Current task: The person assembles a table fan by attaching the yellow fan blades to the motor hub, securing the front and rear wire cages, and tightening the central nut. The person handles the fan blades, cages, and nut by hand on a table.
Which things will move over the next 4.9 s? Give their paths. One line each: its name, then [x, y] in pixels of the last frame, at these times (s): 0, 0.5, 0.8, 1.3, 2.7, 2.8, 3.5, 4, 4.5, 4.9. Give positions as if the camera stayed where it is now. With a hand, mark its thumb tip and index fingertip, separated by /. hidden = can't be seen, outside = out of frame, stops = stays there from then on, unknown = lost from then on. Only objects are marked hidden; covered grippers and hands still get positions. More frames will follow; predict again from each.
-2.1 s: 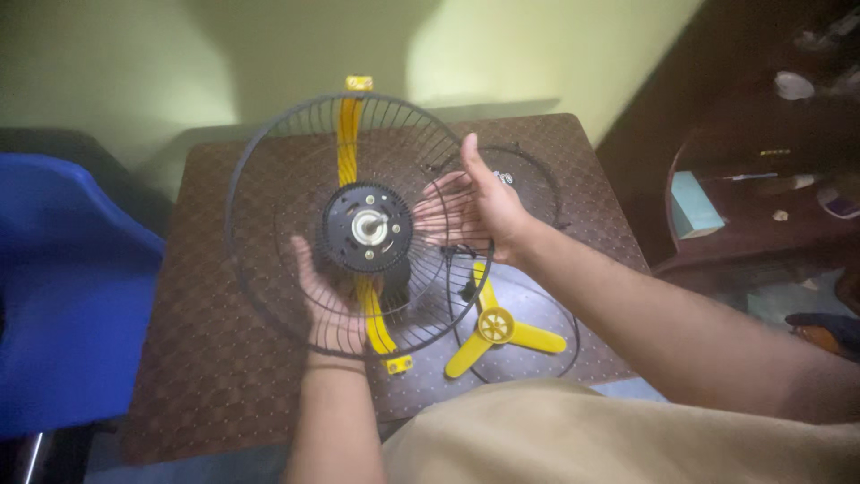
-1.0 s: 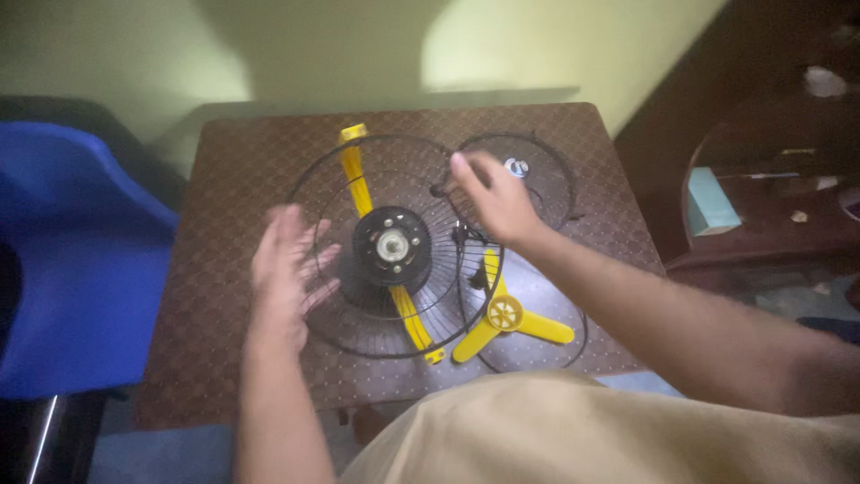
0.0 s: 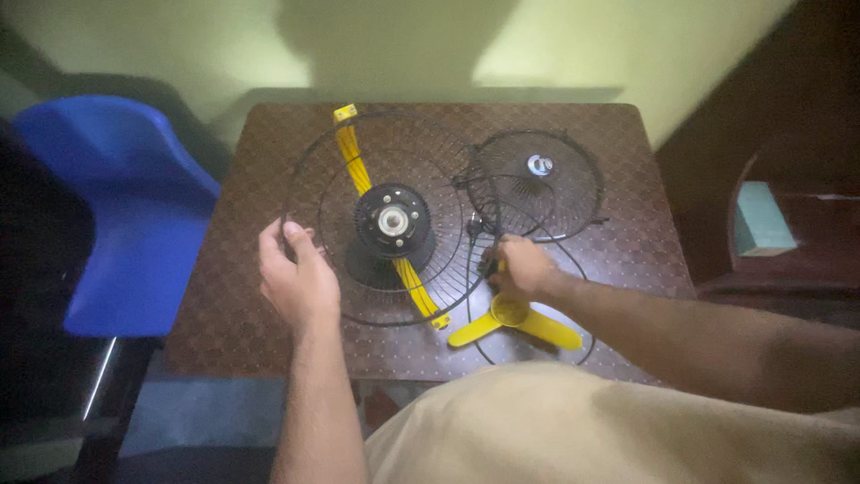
yellow three-blade fan propeller: [509, 309] [500, 305] [525, 295] [608, 196] [365, 174] [362, 168] [385, 202] [409, 205] [414, 225] [425, 224]
left hand: [292, 225]/[288, 221] [308, 245]/[261, 231] [341, 239]/[315, 215] [398, 218]/[387, 199] [340, 176]/[318, 148] [331, 173]/[312, 146] [363, 211]/[344, 189] [384, 219]/[365, 199] [375, 223]/[352, 191] [400, 236]/[387, 213]
right hand: [496, 281]/[492, 266] [495, 341]/[484, 293] [519, 322]/[503, 283] [591, 223]/[594, 169] [428, 205]/[425, 204] [426, 203]/[424, 198] [415, 226]/[411, 202] [413, 212]/[410, 190] [415, 214]/[395, 195] [423, 221]/[415, 184]

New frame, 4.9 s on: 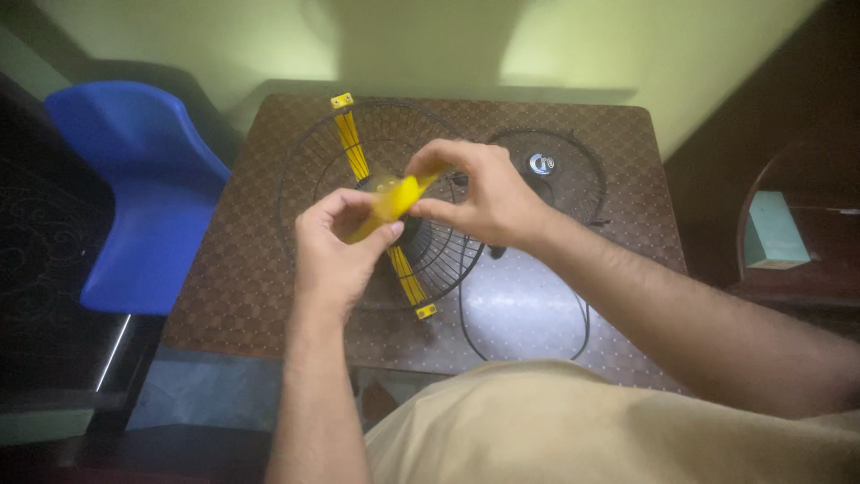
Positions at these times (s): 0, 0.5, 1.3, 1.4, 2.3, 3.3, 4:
yellow three-blade fan propeller: [396, 199] [405, 190] [387, 200] [408, 224] [300, 239] [387, 205] [389, 207]
left hand: [397, 224]/[385, 201] [384, 209]/[380, 205] [392, 223]/[375, 199] [409, 249]/[397, 223] [303, 254]/[284, 232] [384, 221]/[364, 196] [388, 223]/[367, 202]
right hand: [418, 210]/[412, 174] [433, 213]/[434, 200] [430, 214]/[461, 176] [429, 238]/[437, 217] [399, 248]/[393, 201] [410, 206]/[407, 207] [412, 213]/[413, 202]

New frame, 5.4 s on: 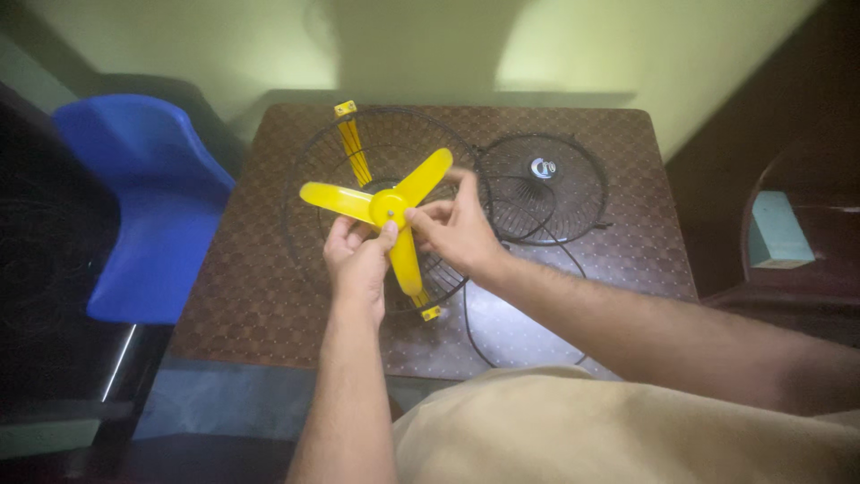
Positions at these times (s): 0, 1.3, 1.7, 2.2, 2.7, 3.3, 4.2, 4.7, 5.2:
black round central nut: [456, 184] [456, 184] [456, 184] [456, 184] [456, 184] [472, 169] [497, 146] [378, 186] [371, 193]
left hand: [391, 228]/[368, 205] [349, 219]/[327, 196] [360, 223]/[337, 200] [361, 226]/[352, 210] [373, 236]/[363, 219] [370, 239]/[363, 221] [377, 214]/[342, 187] [377, 212]/[335, 192] [391, 217]/[379, 196]
right hand: [413, 212]/[442, 177] [419, 268]/[435, 235] [416, 259]/[435, 170] [499, 200]/[506, 205] [476, 190]/[479, 183] [466, 182]/[462, 174] [489, 152]/[500, 145] [406, 221]/[404, 193] [412, 227]/[410, 195]

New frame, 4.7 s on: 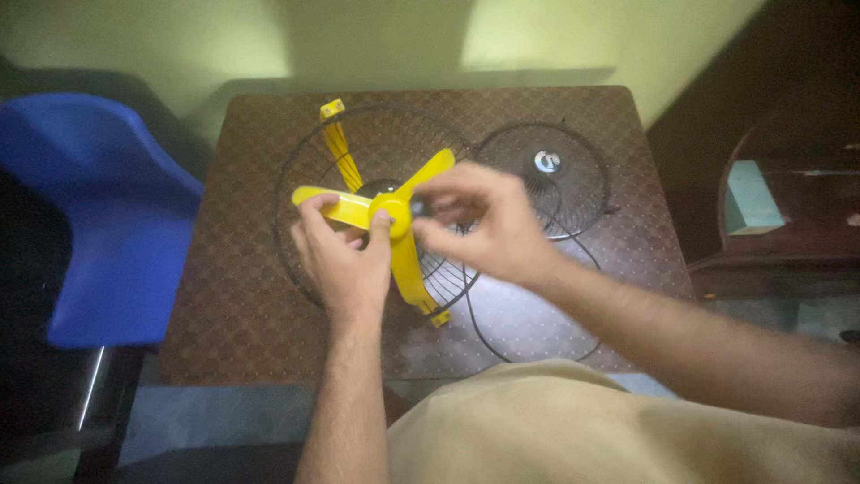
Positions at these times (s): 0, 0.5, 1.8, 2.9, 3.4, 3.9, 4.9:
black round central nut: [422, 208] [408, 213] [383, 226] [382, 229] [383, 225] [378, 227] [387, 222]
left hand: [381, 214]/[333, 195] [395, 218]/[379, 195] [388, 219]/[387, 200] stops
right hand: [421, 227]/[417, 196] [425, 232]/[418, 196] [404, 236]/[407, 204] [402, 242]/[408, 206] [398, 238]/[404, 206] [400, 240]/[406, 198] [405, 234]/[403, 205]

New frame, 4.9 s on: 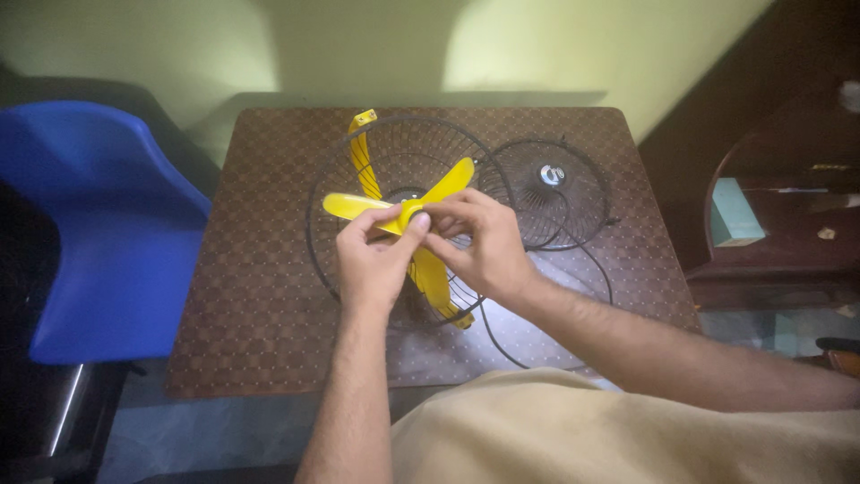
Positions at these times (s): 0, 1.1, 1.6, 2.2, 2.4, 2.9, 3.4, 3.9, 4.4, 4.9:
left hand: [417, 219]/[403, 211] [402, 219]/[404, 213] [402, 222]/[402, 213] [406, 219]/[404, 213] [408, 222]/[402, 210] [408, 224]/[401, 211] [404, 221]/[400, 212] [410, 222]/[402, 215] [404, 223]/[401, 213] [400, 229]/[401, 215]
right hand: [426, 238]/[424, 210] [423, 242]/[422, 219] [425, 244]/[417, 217] [422, 242]/[419, 219] [418, 241]/[428, 214] [424, 242]/[424, 208] [433, 240]/[421, 210] [427, 241]/[432, 210] [417, 245]/[425, 212] [411, 247]/[421, 210]

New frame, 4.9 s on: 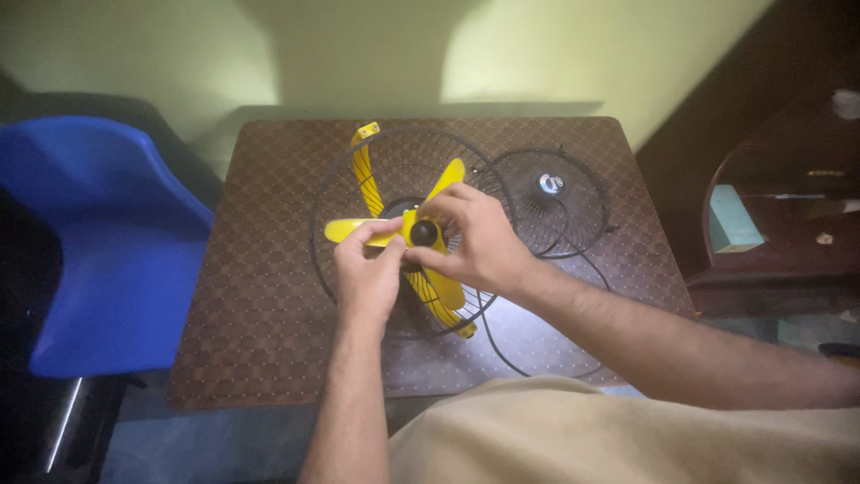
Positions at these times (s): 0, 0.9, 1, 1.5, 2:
black round central nut: [423, 233] [431, 238] [426, 227] [421, 199] [417, 217]
right hand: [413, 254]/[422, 218] [431, 251]/[434, 229] [435, 240]/[436, 224] [432, 225]/[439, 185] [431, 207]/[411, 218]

